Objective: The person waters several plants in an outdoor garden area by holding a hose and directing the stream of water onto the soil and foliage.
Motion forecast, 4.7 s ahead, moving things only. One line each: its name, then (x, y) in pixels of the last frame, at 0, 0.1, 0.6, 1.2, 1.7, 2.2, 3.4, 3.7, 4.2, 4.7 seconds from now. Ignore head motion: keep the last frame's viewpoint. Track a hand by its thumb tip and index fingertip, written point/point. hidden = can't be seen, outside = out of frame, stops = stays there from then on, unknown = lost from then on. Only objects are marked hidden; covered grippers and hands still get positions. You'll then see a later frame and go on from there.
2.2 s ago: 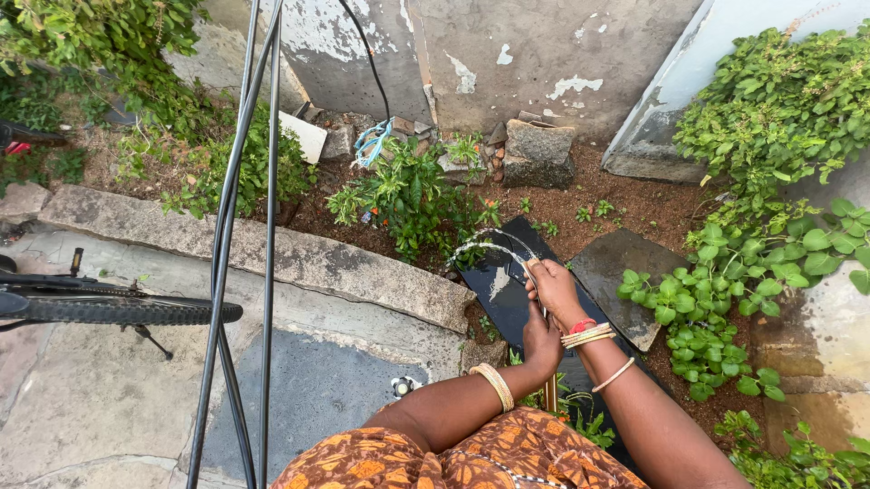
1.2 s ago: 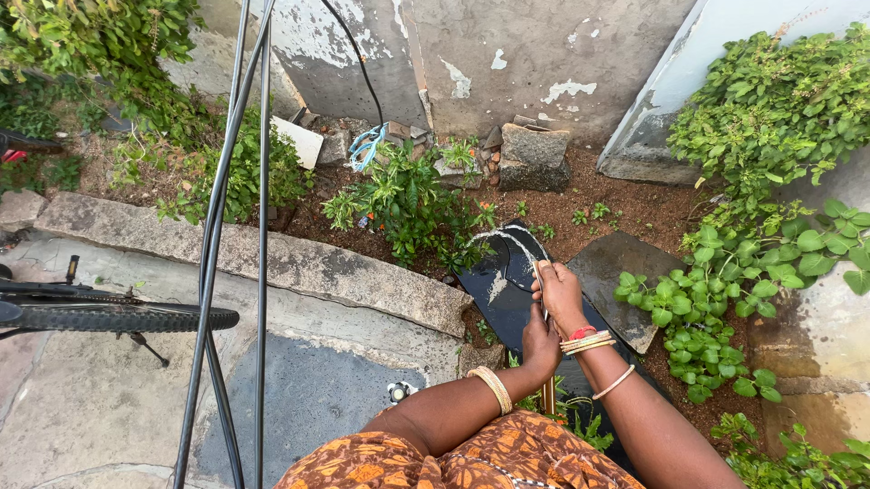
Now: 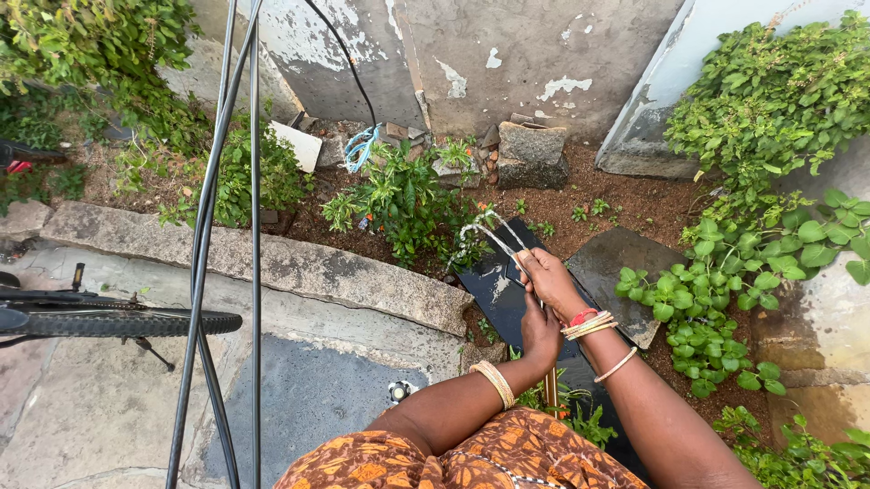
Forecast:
orange-brown striped garden hose: (542, 304) (540, 304) (533, 303) (532, 313) (534, 313) (534, 311) (558, 379) (607, 321) (734, 394) (822, 465)
left hand: (549, 304)/(537, 292) (547, 303)/(536, 292) (541, 301)/(532, 294) (540, 310)/(530, 303) (542, 311)/(532, 305) (543, 310)/(533, 303) (576, 311)/(566, 305) (618, 323)/(610, 315) (746, 400)/(741, 393) (838, 481)/(822, 467)
right hand: (523, 255)/(517, 268) (520, 257)/(516, 272) (518, 254)/(511, 266) (514, 267)/(508, 276) (518, 264)/(510, 273) (521, 262)/(513, 273) (534, 261)/(553, 269) (610, 267)/(609, 274) (768, 348)/(749, 348) (866, 409)/(832, 411)

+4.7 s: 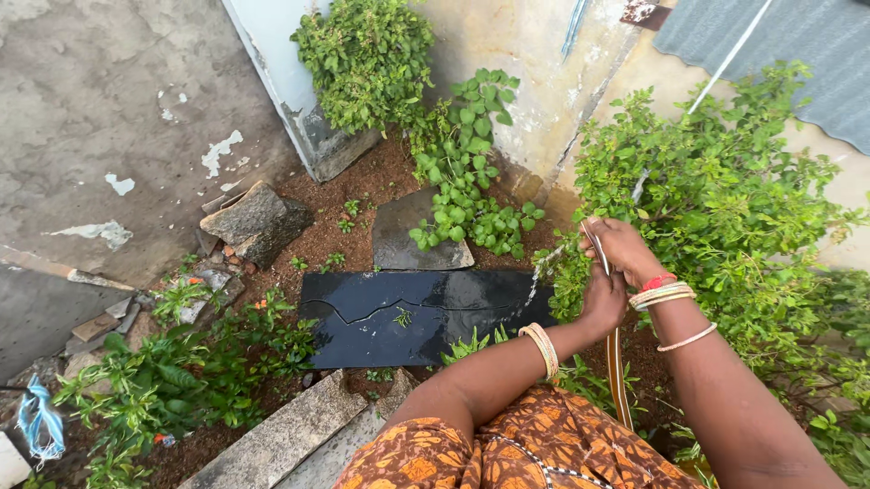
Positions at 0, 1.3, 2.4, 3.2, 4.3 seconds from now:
orange-brown striped garden hose: (606, 269) (638, 311) (614, 438) (643, 364) (695, 362)
left hand: (618, 270)/(607, 267) (645, 285)/(632, 272) (632, 367)/(617, 358) (653, 376)/(642, 369) (712, 370)/(699, 370)
right hand: (591, 221)/(582, 235) (610, 207)/(601, 220) (604, 277)/(606, 291) (668, 286)/(660, 296) (717, 292)/(703, 294)

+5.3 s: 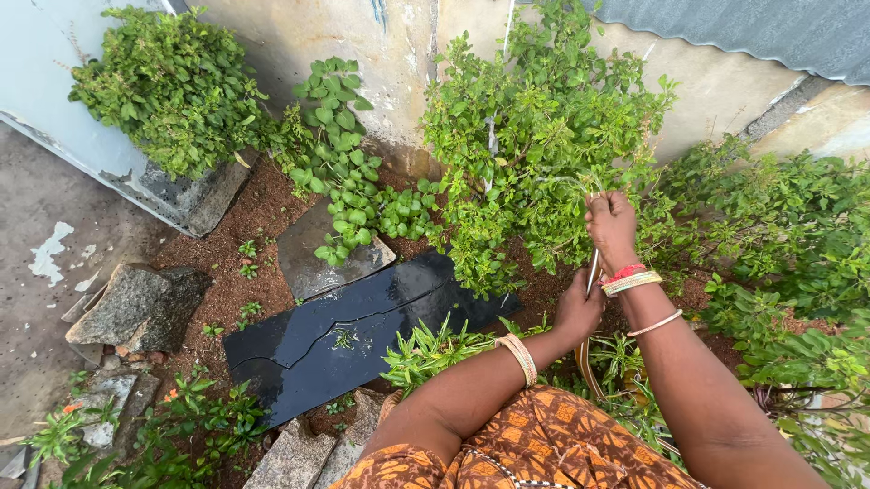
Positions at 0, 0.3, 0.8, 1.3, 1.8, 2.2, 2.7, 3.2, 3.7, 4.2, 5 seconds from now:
orange-brown striped garden hose: (593, 276) (590, 282) (594, 283) (593, 291) (588, 295) (605, 298) (593, 302) (594, 286) (588, 284) (579, 286) (608, 294)
left hand: (598, 285)/(596, 275) (595, 294)/(592, 283) (598, 295)/(595, 287) (598, 304)/(594, 294) (594, 309)/(590, 299) (607, 313)/(604, 301) (604, 311)/(596, 309) (606, 290)/(606, 285) (597, 297)/(598, 290) (586, 302)/(588, 295) (620, 306)/(617, 301)
right hand: (592, 197)/(587, 203) (591, 207)/(586, 211) (605, 206)/(597, 209) (605, 216)/(596, 221) (608, 222)/(599, 228) (629, 225)/(618, 229) (606, 229)/(596, 236) (592, 203)/(582, 210) (594, 209)/(583, 216) (601, 215)/(590, 219) (607, 220)/(594, 227)

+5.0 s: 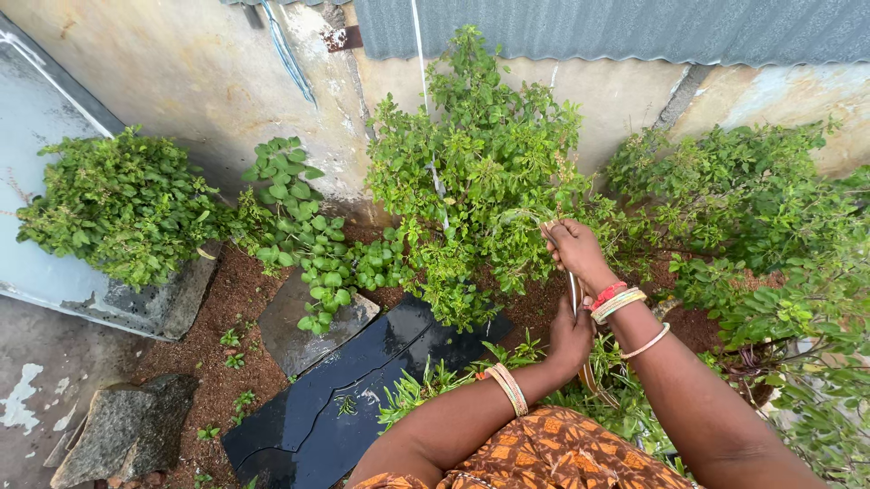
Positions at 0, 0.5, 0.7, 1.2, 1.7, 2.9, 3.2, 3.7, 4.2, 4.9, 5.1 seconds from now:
orange-brown striped garden hose: (574, 293) (574, 290) (564, 285) (553, 267) (561, 260) (576, 280) (579, 282) (576, 274) (568, 292) (546, 280) (550, 276)
left hand: (588, 302)/(585, 297) (581, 303)/(580, 296) (575, 296)/(574, 289) (563, 266)/(564, 258) (570, 266)/(572, 262) (591, 290)/(588, 295) (592, 291)/(590, 297) (588, 274)/(591, 285) (547, 220)/(555, 224) (518, 204)/(527, 206) (521, 201)/(529, 205)
right hand: (553, 226)/(544, 235) (572, 217)/(562, 224) (561, 210)/(551, 218) (526, 188)/(522, 200) (547, 179)/(538, 190) (565, 212)/(556, 226) (561, 211)/(555, 223) (556, 206)/(551, 219) (541, 191)/(539, 206) (545, 300)/(546, 283) (556, 304)/(552, 316)

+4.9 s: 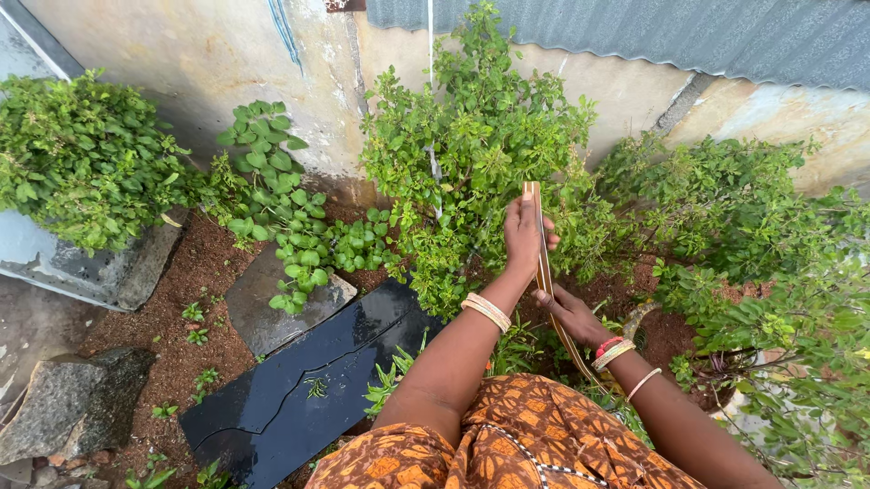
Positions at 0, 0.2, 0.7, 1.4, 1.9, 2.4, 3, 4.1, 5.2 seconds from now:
orange-brown striped garden hose: (546, 278) (550, 275) (568, 272) (597, 290) (569, 282) (550, 295) (544, 300) (552, 296) (570, 259)
left hand: (528, 199)/(535, 202) (531, 196)/(537, 201) (532, 188)/(542, 195) (557, 186)/(562, 192) (541, 197)/(549, 205) (526, 213)/(535, 221) (522, 213)/(530, 217) (520, 210)/(526, 219) (551, 159)/(555, 168)
right hand: (543, 298)/(543, 281) (554, 303)/(546, 315) (584, 303)/(582, 331) (593, 245)/(570, 260) (569, 255)/(559, 283) (551, 272)/(543, 298) (544, 277)/(534, 297) (545, 269)/(537, 290) (567, 224)/(555, 251)

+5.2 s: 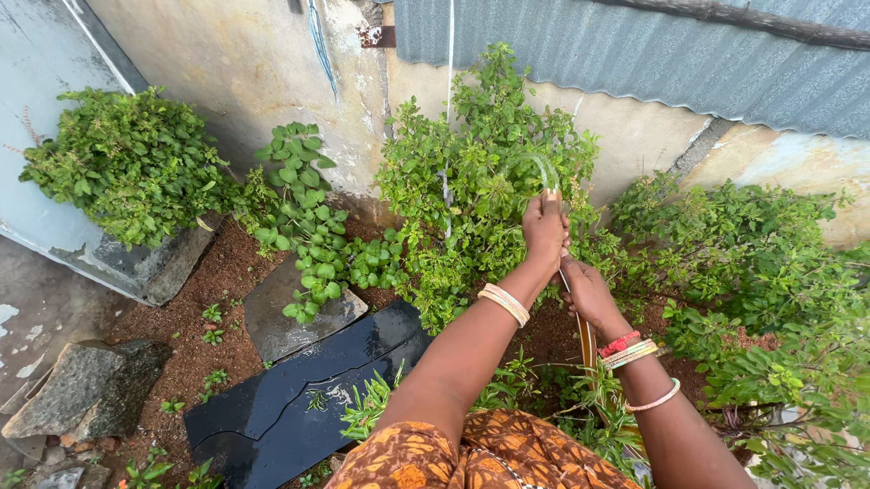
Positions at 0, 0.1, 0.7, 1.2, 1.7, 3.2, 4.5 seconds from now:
orange-brown striped garden hose: (568, 292) (574, 290) (574, 288) (567, 293) (565, 295) (559, 313) (540, 329)
left hand: (554, 194)/(558, 204) (569, 202)/(573, 209) (555, 196)/(562, 206) (547, 205)/(552, 214) (541, 207)/(547, 215) (538, 229)/(543, 235) (529, 250)/(533, 256)
right hand: (567, 257)/(554, 282) (576, 261)/(564, 287) (573, 259)/(564, 286) (565, 264)/(556, 293) (562, 264)/(555, 296) (558, 283)/(550, 312) (543, 306)/(533, 332)

